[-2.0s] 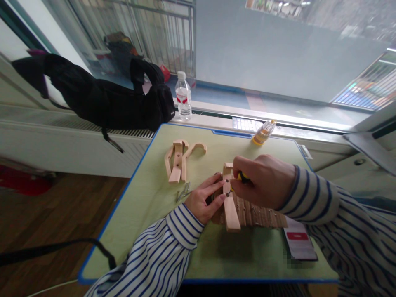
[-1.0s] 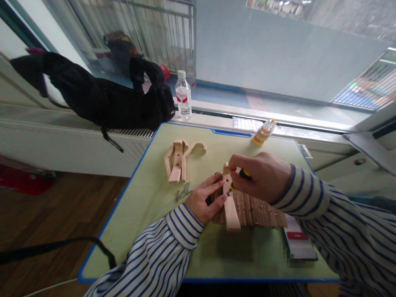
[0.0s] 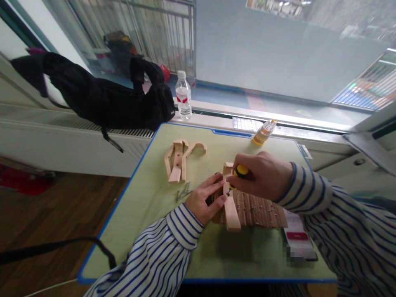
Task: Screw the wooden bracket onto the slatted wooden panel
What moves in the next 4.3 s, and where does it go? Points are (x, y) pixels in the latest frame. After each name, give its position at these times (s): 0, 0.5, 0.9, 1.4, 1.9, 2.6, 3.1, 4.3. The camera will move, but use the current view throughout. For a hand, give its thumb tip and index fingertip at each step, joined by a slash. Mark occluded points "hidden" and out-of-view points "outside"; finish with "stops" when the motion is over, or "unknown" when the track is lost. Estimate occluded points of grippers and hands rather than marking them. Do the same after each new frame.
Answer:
right hand: (230, 179)/(240, 176) (231, 178)/(233, 172) (238, 183)/(238, 180) (236, 179)/(245, 178) (234, 178)/(243, 178) (232, 181)/(241, 172) (232, 182)/(243, 176) (240, 184)/(234, 172)

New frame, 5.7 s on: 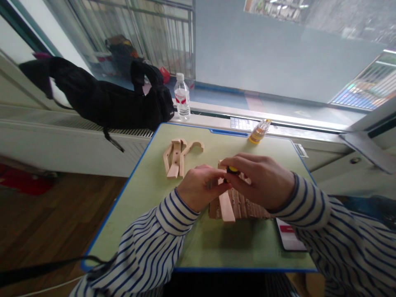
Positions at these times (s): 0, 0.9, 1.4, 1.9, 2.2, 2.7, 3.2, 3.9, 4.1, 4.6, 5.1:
left hand: (230, 185)/(232, 177) (232, 184)/(233, 180) (230, 186)/(229, 186) (228, 186)/(234, 186) (232, 186)/(234, 181) (233, 186)/(232, 184) (232, 187)/(232, 186) (234, 187)/(233, 182) (233, 186)/(230, 183) (232, 185)/(231, 184) (229, 186)/(234, 184)
right hand: (227, 178)/(220, 169) (226, 174)/(226, 166) (232, 180)/(223, 173) (229, 179)/(227, 171) (229, 176)/(228, 171) (238, 179)/(227, 162) (237, 178)/(226, 171) (233, 177)/(231, 171) (232, 175)/(230, 169) (232, 177)/(225, 170) (229, 178)/(226, 168)

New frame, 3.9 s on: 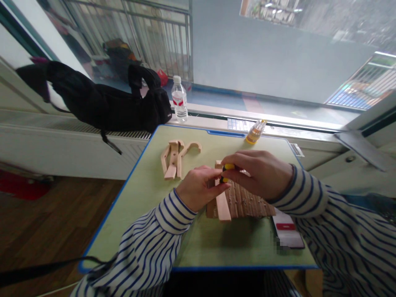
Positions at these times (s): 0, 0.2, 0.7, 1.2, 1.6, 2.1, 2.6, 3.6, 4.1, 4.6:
right hand: (226, 175)/(224, 169) (225, 173)/(224, 168) (225, 175)/(219, 169) (222, 176)/(220, 167) (221, 176)/(221, 168) (228, 180)/(217, 167) (225, 179)/(221, 172) (227, 181)/(217, 173) (223, 180)/(221, 172) (225, 179)/(224, 169)

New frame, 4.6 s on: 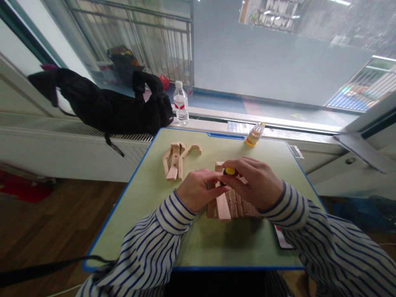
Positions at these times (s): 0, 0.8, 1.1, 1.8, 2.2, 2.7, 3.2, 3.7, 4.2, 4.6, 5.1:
left hand: (227, 188)/(227, 182) (223, 188)/(227, 189) (221, 188)/(226, 190) (225, 185)/(223, 187) (224, 188)/(223, 189) (223, 188)/(228, 188) (224, 186)/(224, 185) (223, 187)/(225, 187) (228, 188)/(227, 184) (226, 187)/(223, 188) (225, 188)/(226, 190)
right hand: (223, 179)/(223, 169) (224, 181)/(220, 173) (220, 180)/(219, 171) (225, 180)/(214, 166) (224, 180)/(220, 173) (221, 180)/(218, 170) (223, 180)/(215, 163) (220, 179)/(217, 170) (222, 178)/(221, 167) (226, 182)/(215, 171) (223, 179)/(219, 171)

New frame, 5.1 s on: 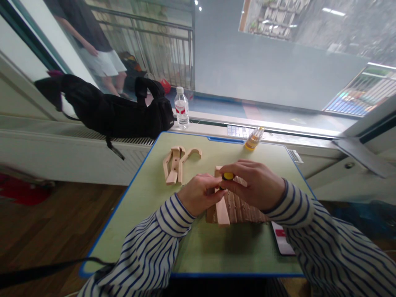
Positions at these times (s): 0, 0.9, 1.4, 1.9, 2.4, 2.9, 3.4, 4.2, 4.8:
right hand: (223, 184)/(219, 175) (223, 184)/(215, 167) (223, 181)/(217, 174) (220, 182)/(217, 172) (225, 184)/(215, 174) (222, 181)/(218, 174) (220, 181)/(218, 173) (224, 183)/(219, 176) (222, 183)/(218, 176)

